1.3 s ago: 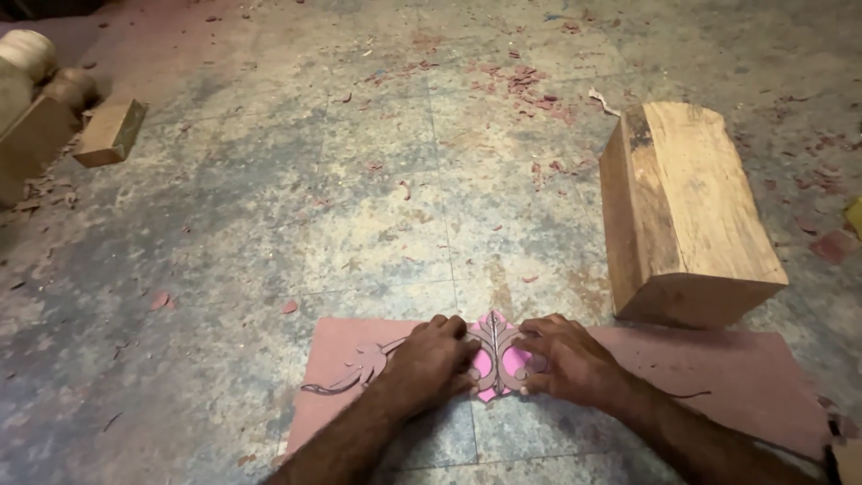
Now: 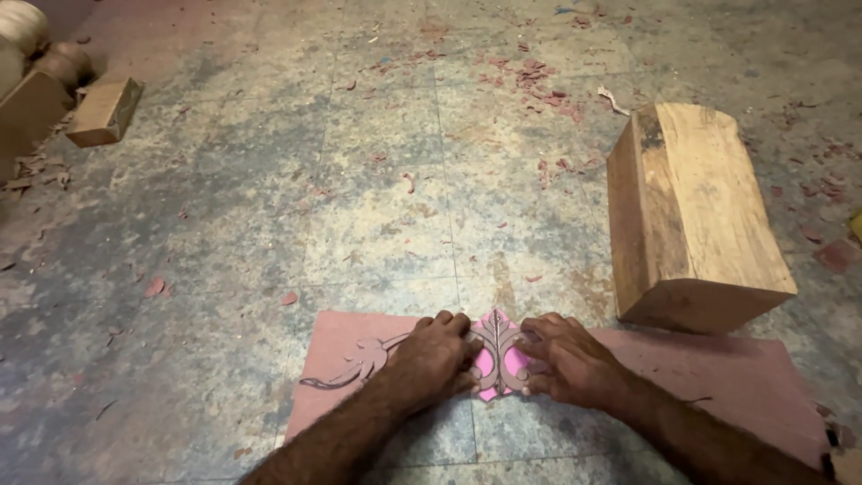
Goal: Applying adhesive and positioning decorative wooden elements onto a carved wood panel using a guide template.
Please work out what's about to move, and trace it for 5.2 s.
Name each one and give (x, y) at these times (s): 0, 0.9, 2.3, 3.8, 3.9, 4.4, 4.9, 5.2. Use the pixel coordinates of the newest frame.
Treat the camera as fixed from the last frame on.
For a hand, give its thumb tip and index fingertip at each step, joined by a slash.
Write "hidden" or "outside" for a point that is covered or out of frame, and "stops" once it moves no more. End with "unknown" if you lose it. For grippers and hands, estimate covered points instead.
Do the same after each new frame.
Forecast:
pinkish arched wood panel with carved floral ornament: (519, 364) (520, 366) (519, 368) (513, 377) (511, 376) (504, 375) stops
left hand: (474, 388)/(472, 359) (475, 389)/(472, 360) (476, 390)/(479, 360) (437, 437)/(437, 323) (434, 436)/(434, 324) (458, 413)/(461, 348) (463, 396)/(463, 365) (464, 397)/(465, 368)
right hand: (531, 392)/(519, 342) (530, 396)/(515, 343) (531, 385)/(523, 336) (564, 397)/(551, 332) (563, 394)/(550, 331) (527, 405)/(515, 342) (515, 401)/(505, 346) (517, 403)/(508, 347)

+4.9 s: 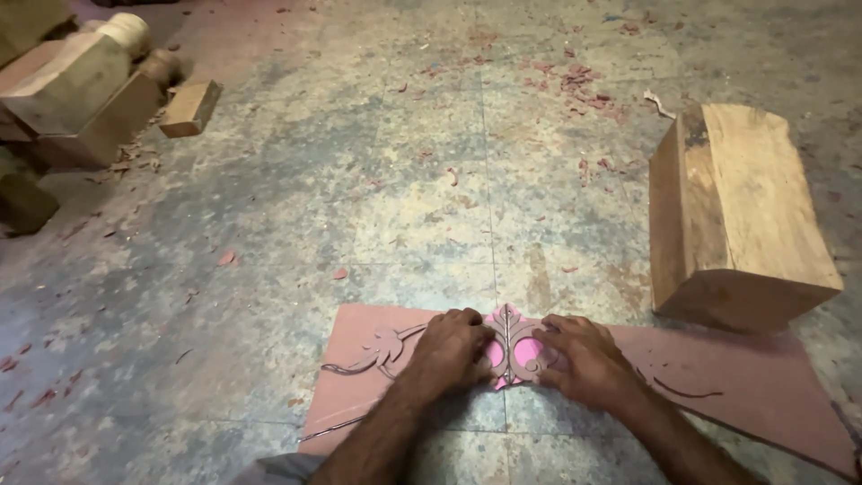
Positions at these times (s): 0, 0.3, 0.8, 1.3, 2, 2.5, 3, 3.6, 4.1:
left hand: (489, 370)/(490, 342) (489, 371)/(492, 345) (488, 380)/(493, 345) (488, 380)/(490, 345) (486, 379)/(483, 342) (487, 379)/(490, 337) (472, 376)/(480, 325) (469, 381)/(473, 325) (468, 375)/(469, 322)
right hand: (539, 380)/(532, 329) (540, 382)/(535, 330) (543, 386)/(534, 331) (537, 389)/(533, 333) (540, 387)/(531, 333) (539, 384)/(531, 336) (653, 362)/(658, 366) (652, 374)/(655, 366) (580, 367)/(593, 338)

